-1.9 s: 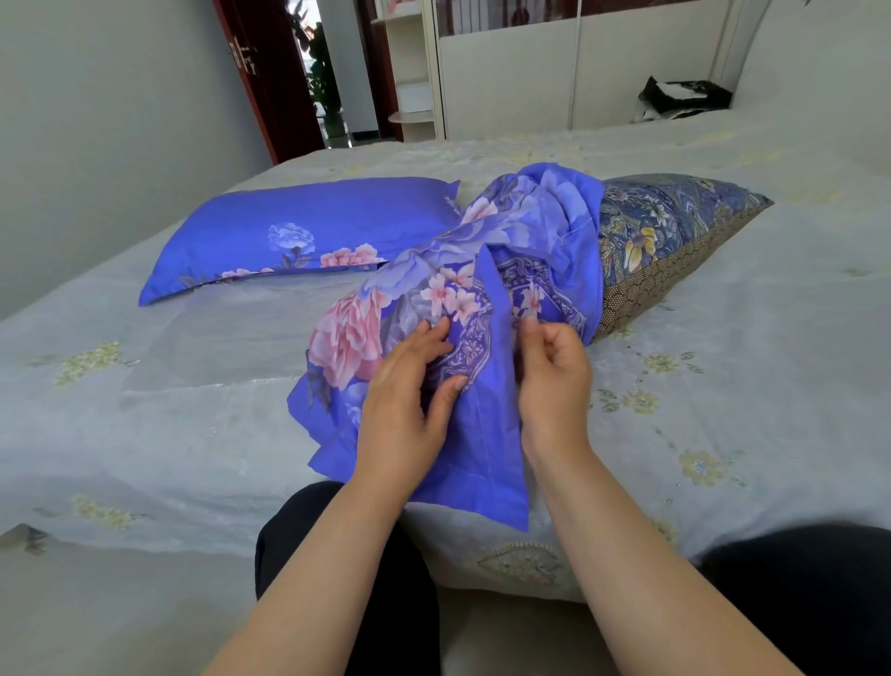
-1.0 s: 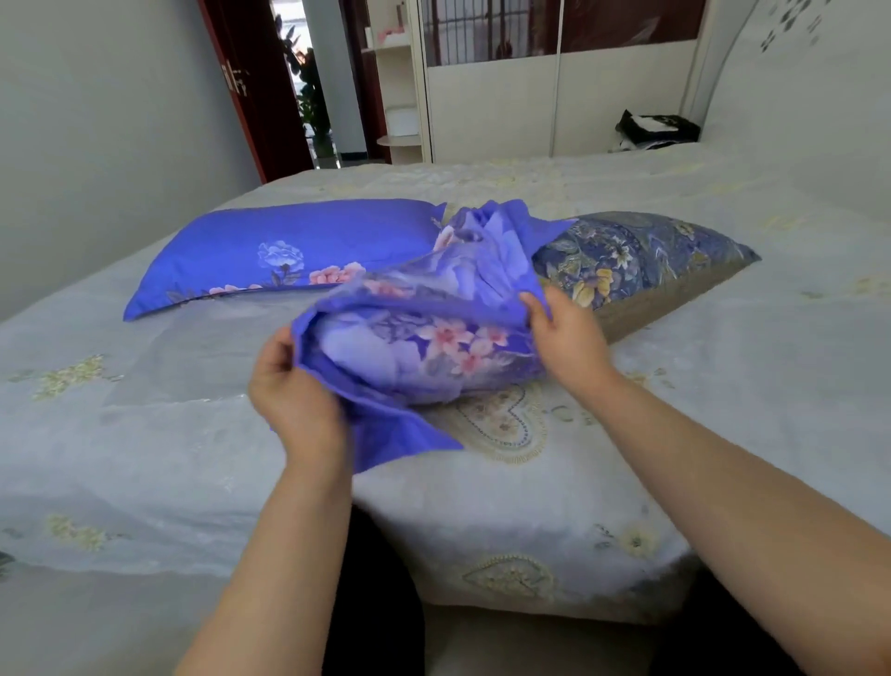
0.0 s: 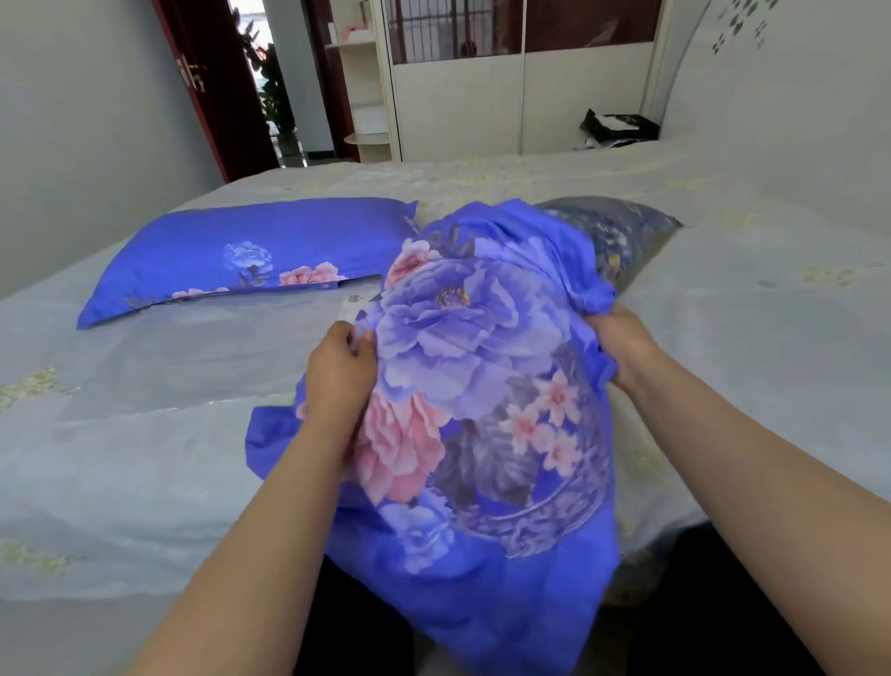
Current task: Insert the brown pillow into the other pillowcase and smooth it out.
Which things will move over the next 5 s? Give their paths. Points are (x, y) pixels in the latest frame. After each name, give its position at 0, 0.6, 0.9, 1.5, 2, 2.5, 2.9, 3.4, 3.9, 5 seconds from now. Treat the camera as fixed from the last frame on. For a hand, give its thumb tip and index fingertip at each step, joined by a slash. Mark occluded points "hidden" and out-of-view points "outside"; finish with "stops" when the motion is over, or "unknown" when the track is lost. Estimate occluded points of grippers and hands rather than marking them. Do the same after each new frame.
blue floral pillowcase: (466, 397) (495, 369) (503, 372) (497, 370) (509, 373) (508, 357) (511, 360) (512, 362) (521, 350) (511, 359)
brown pillow with paisley back: (620, 234) (440, 218) (442, 224) (448, 226) (453, 223) (445, 223) (447, 223) (450, 226) hidden (447, 233)
left hand: (363, 332)/(355, 354) (417, 365)/(406, 350) (393, 398)/(383, 396) (357, 368)/(363, 379) (415, 390)/(398, 384) (414, 314)/(422, 344) (409, 364)/(404, 382) (393, 391)/(400, 405) (407, 366)/(425, 365) (392, 331)/(398, 347)
right hand: (567, 320)/(561, 304) (550, 359)/(563, 318) (580, 408)/(602, 387) (641, 383)/(647, 391) (625, 395)/(632, 388) (621, 311)/(624, 337) (642, 375)/(672, 363) (651, 393)/(674, 399) (635, 362)/(611, 344) (581, 329)/(583, 336)

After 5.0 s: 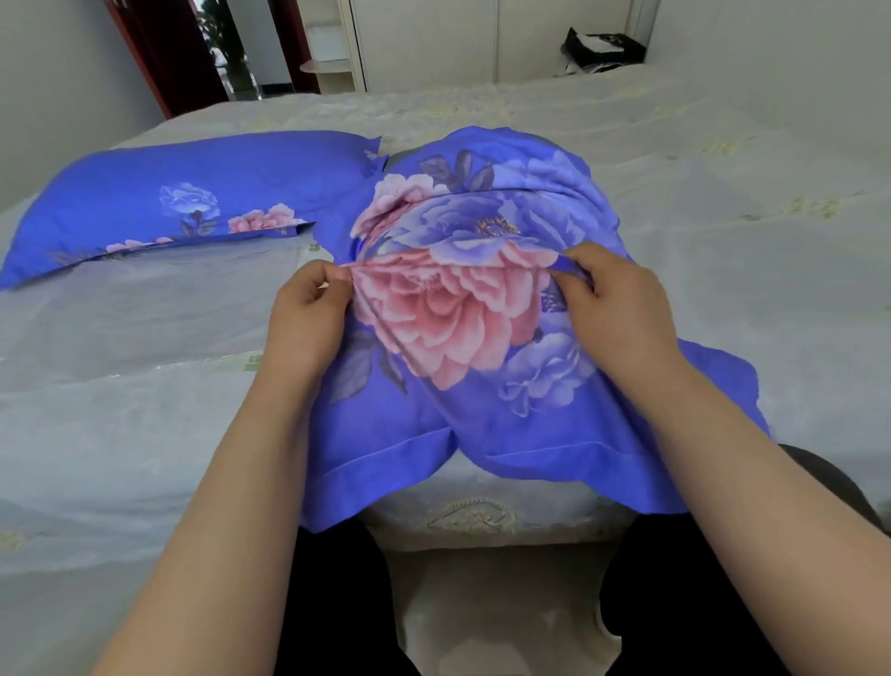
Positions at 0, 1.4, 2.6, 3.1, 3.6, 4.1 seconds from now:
blue floral pillowcase: (480, 307) (487, 323) (494, 339) (496, 328) (495, 272) (478, 317)
brown pillow with paisley back: (400, 158) hidden (422, 152) (521, 136) outside (417, 157)
left hand: (344, 280)/(351, 297) (340, 349)/(370, 339) (371, 335)/(366, 356) (371, 299)/(353, 290) (444, 299)/(476, 315) (275, 306)/(317, 318)
right hand: (557, 269)/(560, 277) (648, 303)/(604, 319) (582, 328)/(608, 345) (585, 327)/(567, 344) (387, 158)/(405, 156) (338, 332)/(334, 318)

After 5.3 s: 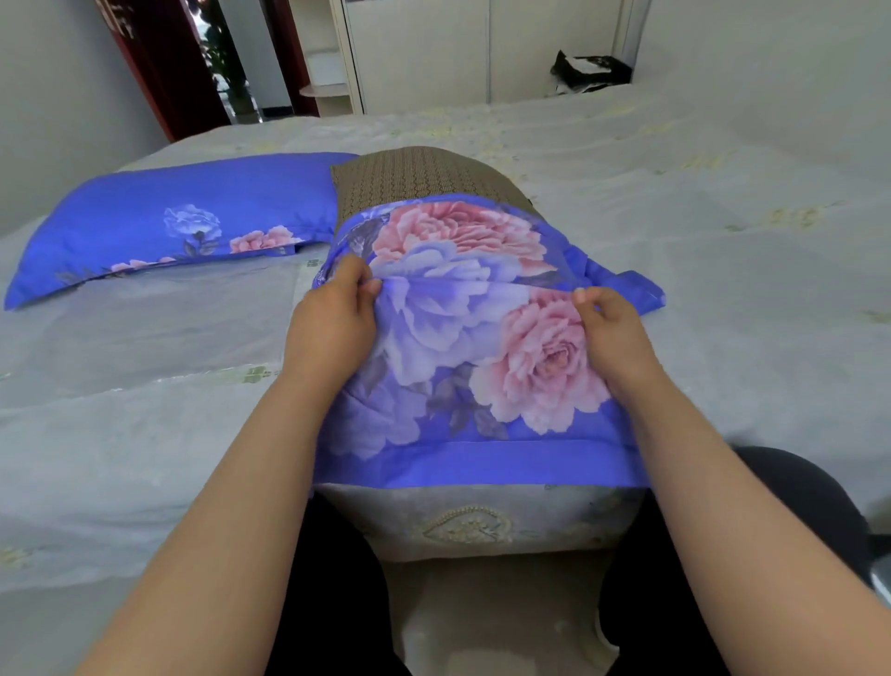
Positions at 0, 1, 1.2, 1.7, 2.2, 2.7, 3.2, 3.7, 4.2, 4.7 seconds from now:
blue floral pillowcase: (480, 342) (460, 315) (459, 310) (454, 317) (437, 344) (448, 343) (452, 350) (364, 314) (361, 329) (344, 306)
brown pillow with paisley back: (425, 178) (428, 176) (427, 177) (424, 178) (434, 191) (435, 189) (434, 194) (574, 250) (575, 255) (573, 258)
left hand: (371, 278)/(365, 287) (353, 282)/(339, 296) (376, 271)/(362, 309) (336, 302)/(335, 318) (311, 336)/(326, 346) (326, 295)/(312, 296) (428, 435)/(382, 326) (283, 329)/(284, 302) (246, 366)/(234, 422) (229, 321)/(250, 323)
right hand: (572, 287)/(567, 306) (535, 292)/(563, 300) (527, 282)/(543, 301) (565, 307)/(555, 314) (558, 331)/(527, 357) (555, 301)/(566, 279) (543, 320)/(550, 346) (342, 390)/(355, 372) (482, 327)/(487, 356) (430, 360)/(436, 383)

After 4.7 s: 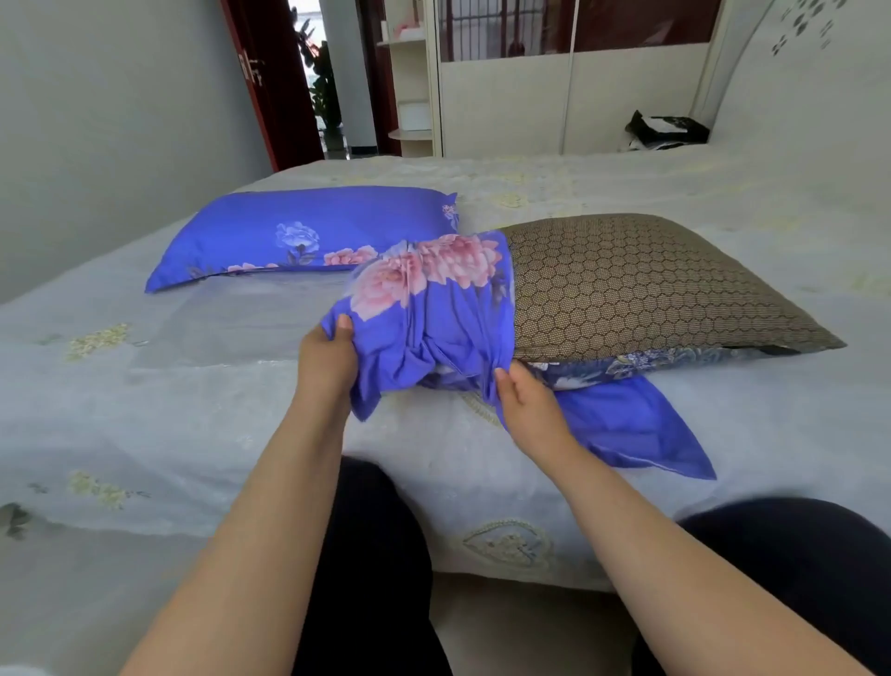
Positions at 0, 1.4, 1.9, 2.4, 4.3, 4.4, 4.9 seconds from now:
blue floral pillowcase: (432, 314) (478, 337) (485, 358) (469, 370) (490, 343) (491, 347) (496, 331)
brown pillow with paisley back: (640, 293) (727, 315) (745, 320) (752, 236) (808, 374) (808, 378) (807, 330)
left hand: (341, 314)/(353, 319) (311, 313)/(308, 293) (435, 333)/(421, 354) (401, 381)/(401, 403) (288, 233)/(299, 246) (283, 234)/(299, 249) (325, 208)/(301, 201)
right hand: (498, 369)/(502, 391) (643, 298)/(658, 308) (625, 305)/(642, 289) (476, 208)/(509, 201) (663, 135)/(725, 110) (644, 156)/(672, 107) (702, 134)/(770, 123)

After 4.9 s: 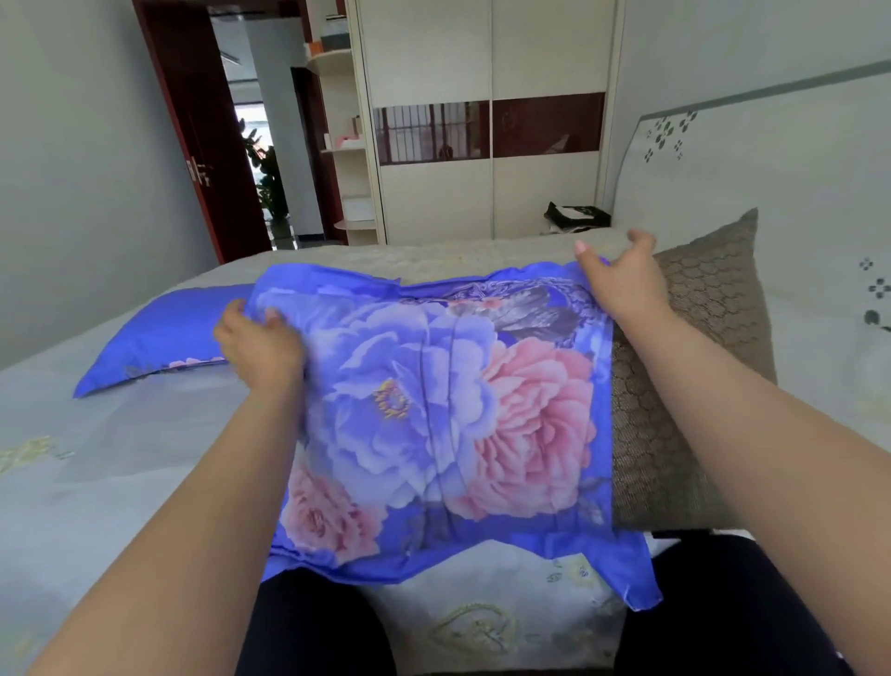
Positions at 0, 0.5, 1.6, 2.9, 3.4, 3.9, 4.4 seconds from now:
blue floral pillowcase: (439, 411) (465, 409) (479, 391) (508, 454) (494, 468) (496, 476) (498, 476)
brown pillow with paisley back: (682, 390) (678, 341) (679, 390) (778, 319) (697, 360) (695, 367) (735, 383)
left hand: (275, 312)/(252, 306) (444, 366)/(430, 336) (451, 477)/(415, 417) (362, 293)/(341, 289) (410, 377)/(404, 355) (471, 403)/(440, 385) (472, 399)/(463, 371)
right hand: (581, 245)/(629, 234) (605, 319)/(604, 297) (594, 455)/(597, 472) (595, 287)/(606, 310) (545, 373)/(569, 359) (536, 368)/(591, 359) (534, 329)/(535, 352)

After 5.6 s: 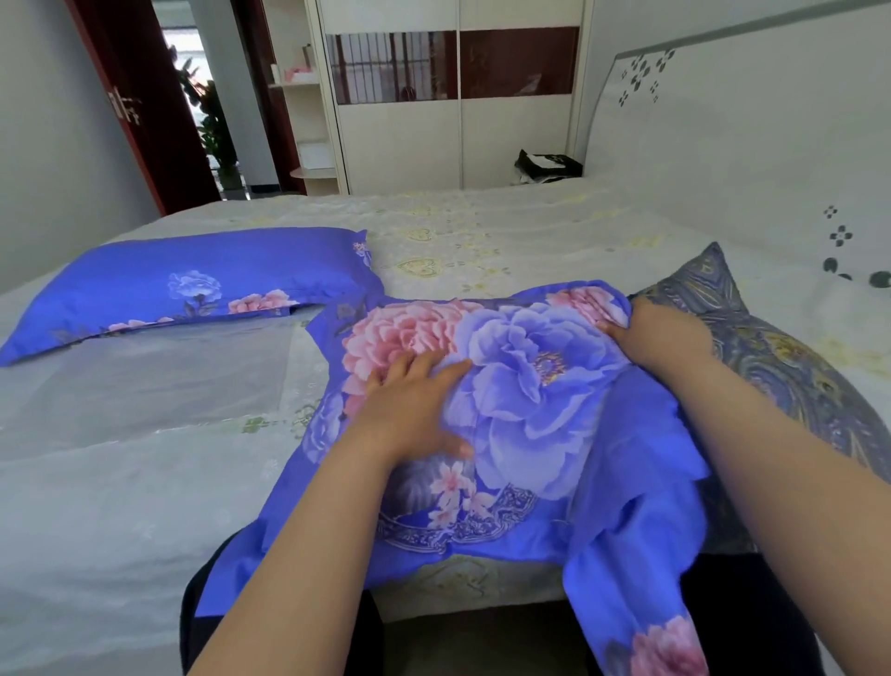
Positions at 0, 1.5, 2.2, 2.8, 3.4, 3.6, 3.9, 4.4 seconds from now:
blue floral pillowcase: (501, 418) (451, 373) (460, 350) (409, 295) (419, 318) (448, 331) (457, 350) (434, 354)
brown pillow with paisley back: (766, 369) (671, 357) (660, 312) (524, 388) (504, 415) (504, 415) (503, 462) (417, 458)
left hand: (472, 437)/(467, 355) (404, 387)/(382, 341) (387, 368)/(395, 337) (454, 394)/(421, 322) (450, 352)/(440, 373) (491, 424)/(464, 361) (492, 430)/(456, 439) (372, 416)/(382, 400)
right hand: (599, 315)/(640, 317) (610, 389)/(630, 363) (590, 302)/(598, 325) (467, 309)/(451, 307) (500, 268)/(475, 272) (580, 296)/(605, 276) (621, 333)/(646, 315) (539, 372)/(540, 385)

